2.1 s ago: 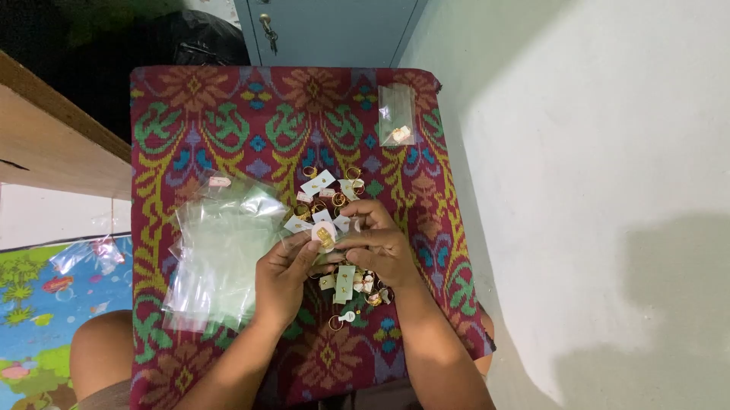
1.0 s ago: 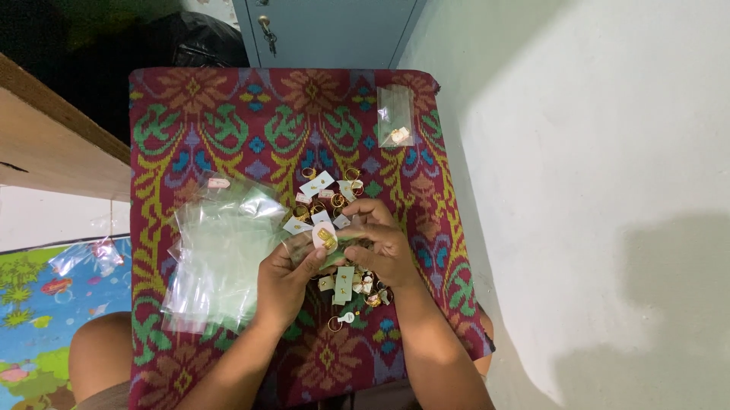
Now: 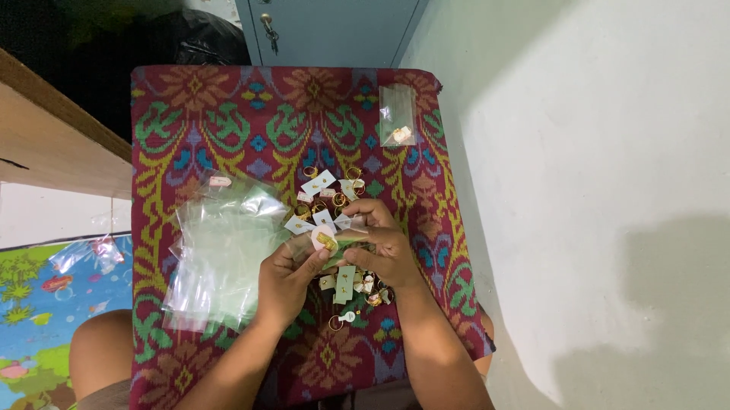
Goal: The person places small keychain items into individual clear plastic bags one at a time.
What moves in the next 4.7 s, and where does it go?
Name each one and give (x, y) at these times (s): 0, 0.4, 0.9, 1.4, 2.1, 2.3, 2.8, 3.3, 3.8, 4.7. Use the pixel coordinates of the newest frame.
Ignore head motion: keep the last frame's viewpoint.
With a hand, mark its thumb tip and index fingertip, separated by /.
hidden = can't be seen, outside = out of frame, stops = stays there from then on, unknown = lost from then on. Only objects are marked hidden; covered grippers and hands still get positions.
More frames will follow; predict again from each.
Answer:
right hand: (343, 250)/(338, 234) (341, 249)/(336, 234) (343, 251)/(336, 238) (344, 251)/(335, 241) (347, 252)/(332, 240) (348, 245)/(337, 237) (354, 242)/(345, 237) (357, 242)/(345, 234) (347, 248)/(340, 237) (340, 259)/(336, 239)

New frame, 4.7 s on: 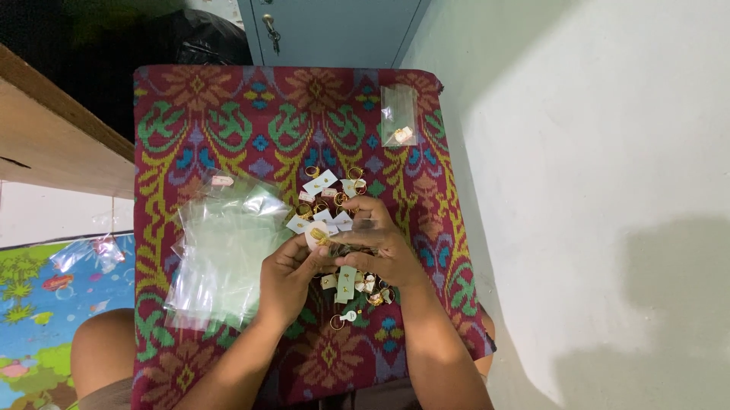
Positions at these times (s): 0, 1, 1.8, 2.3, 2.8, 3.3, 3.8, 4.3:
gold trinket on oval white tag: (317, 235) (308, 247) (398, 191) (418, 137) (437, 106) (419, 121) (406, 127) (406, 117)
small clear plastic bag: (342, 235) (338, 240) (402, 171) (441, 125) (457, 105) (428, 108) (422, 107) (420, 96)
left hand: (322, 251)/(322, 234) (314, 263)/(313, 242) (321, 271)/(316, 240) (352, 166)/(350, 130) (391, 119)/(375, 84) (411, 118)/(416, 103) (413, 132)/(413, 103) (416, 114)/(400, 86)
right hand: (341, 261)/(337, 241) (354, 257)/(370, 215) (415, 175)/(416, 166) (444, 134)/(451, 124) (434, 123)/(460, 105) (432, 126)/(452, 105) (427, 132)/(453, 103) (422, 134)/(454, 106)

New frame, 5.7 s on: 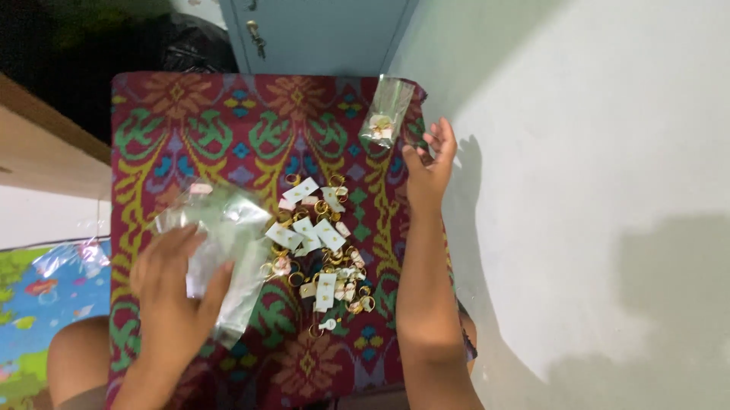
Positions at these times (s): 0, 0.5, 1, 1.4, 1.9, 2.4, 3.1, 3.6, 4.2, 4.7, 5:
gold trinket on rectangular tag: (308, 290) (308, 290) (308, 290) (308, 290) (308, 290) (309, 303) (322, 296) (323, 297) (327, 315) (307, 317) (315, 312)
small clear plastic bag: hidden hidden hidden hidden hidden hidden hidden (194, 328) (270, 355) (280, 342) (284, 330)
white earring card: (325, 290) (325, 290) (340, 283) (344, 279) (342, 279) (338, 286) (331, 299) stops
left hand: (227, 266)/(200, 237) (243, 336)/(186, 298) (242, 334)/(187, 298) (240, 330)/(190, 299) (223, 333)/(182, 312) (236, 336)/(197, 312) (216, 326)/(175, 313) (190, 342)/(176, 337) (273, 352)/(275, 357) (274, 342)/(277, 327) (263, 350)/(274, 309)
right hand: (408, 150)/(441, 121) (314, 320)/(321, 249) (328, 281)/(330, 265) (343, 267)/(344, 255) (332, 298)/(338, 286) (308, 311)/(314, 303) (324, 302)/(332, 299) (325, 303)/(333, 300) (333, 329)/(340, 318) (312, 332)/(317, 325) (317, 329)/(324, 323)

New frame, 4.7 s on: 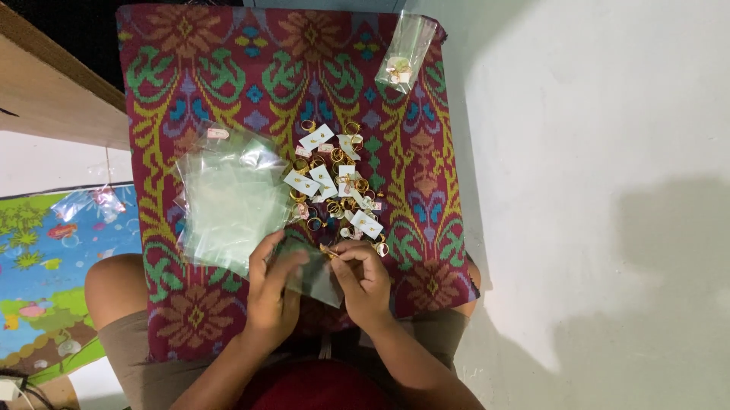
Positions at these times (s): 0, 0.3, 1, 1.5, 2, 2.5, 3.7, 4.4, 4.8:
gold trinket on rectangular tag: (330, 252) (338, 248) (346, 241) (329, 246) (332, 245) (331, 249) (347, 230) (340, 244) (333, 246)
small clear plastic bag: (307, 271) (310, 261) (313, 262) (309, 266) (309, 267) (309, 269) (313, 266) (314, 258) (311, 257)
left hand: (301, 271)/(304, 256) (291, 277)/(300, 240) (317, 261)/(321, 257) (322, 265)/(326, 264) (317, 265)/(319, 263) (315, 264)/(322, 266) (316, 270)/(320, 263) (307, 265)/(309, 260) (304, 264)/(305, 255)
right hand: (336, 264)/(341, 258) (341, 262)/(348, 257) (364, 243)/(360, 242) (340, 243)/(336, 237) (331, 250)/(332, 234) (335, 250)/(330, 239) (343, 237)/(356, 226) (340, 248)/(341, 232) (340, 251)/(339, 235)

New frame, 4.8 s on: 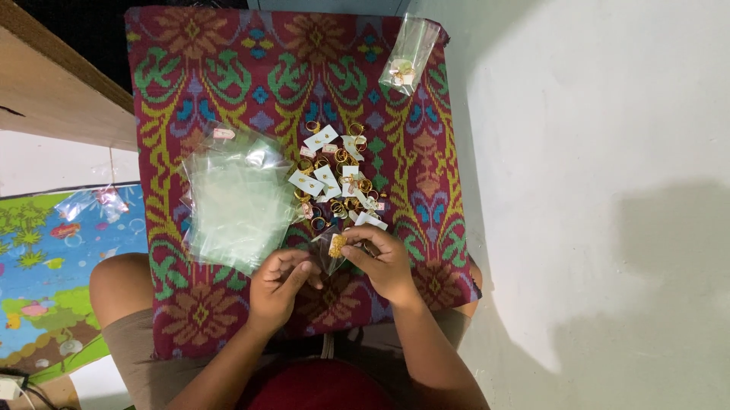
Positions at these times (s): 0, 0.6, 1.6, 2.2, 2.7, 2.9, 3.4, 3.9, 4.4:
gold trinket on rectangular tag: (336, 245) (328, 241) (323, 251) (322, 250) (319, 249) (318, 248) stops
small clear plastic bag: (314, 256) (306, 255) (305, 256) (306, 251) (307, 249) stops
left hand: (307, 263)/(308, 254) (314, 266)/(327, 268) (311, 267)/(317, 287) (308, 263)/(318, 257) (311, 263)/(323, 260) (308, 261)/(318, 254) (307, 258)/(317, 250) (300, 258)/(311, 246) (303, 258)/(311, 244)
right hand: (343, 250)/(342, 234) (340, 247)/(344, 236) (333, 248)/(336, 230) (335, 248)/(339, 233) (336, 250)/(336, 229) (336, 250)/(338, 229) (331, 255)/(331, 234) (339, 244)/(338, 235) (328, 260)/(319, 244)

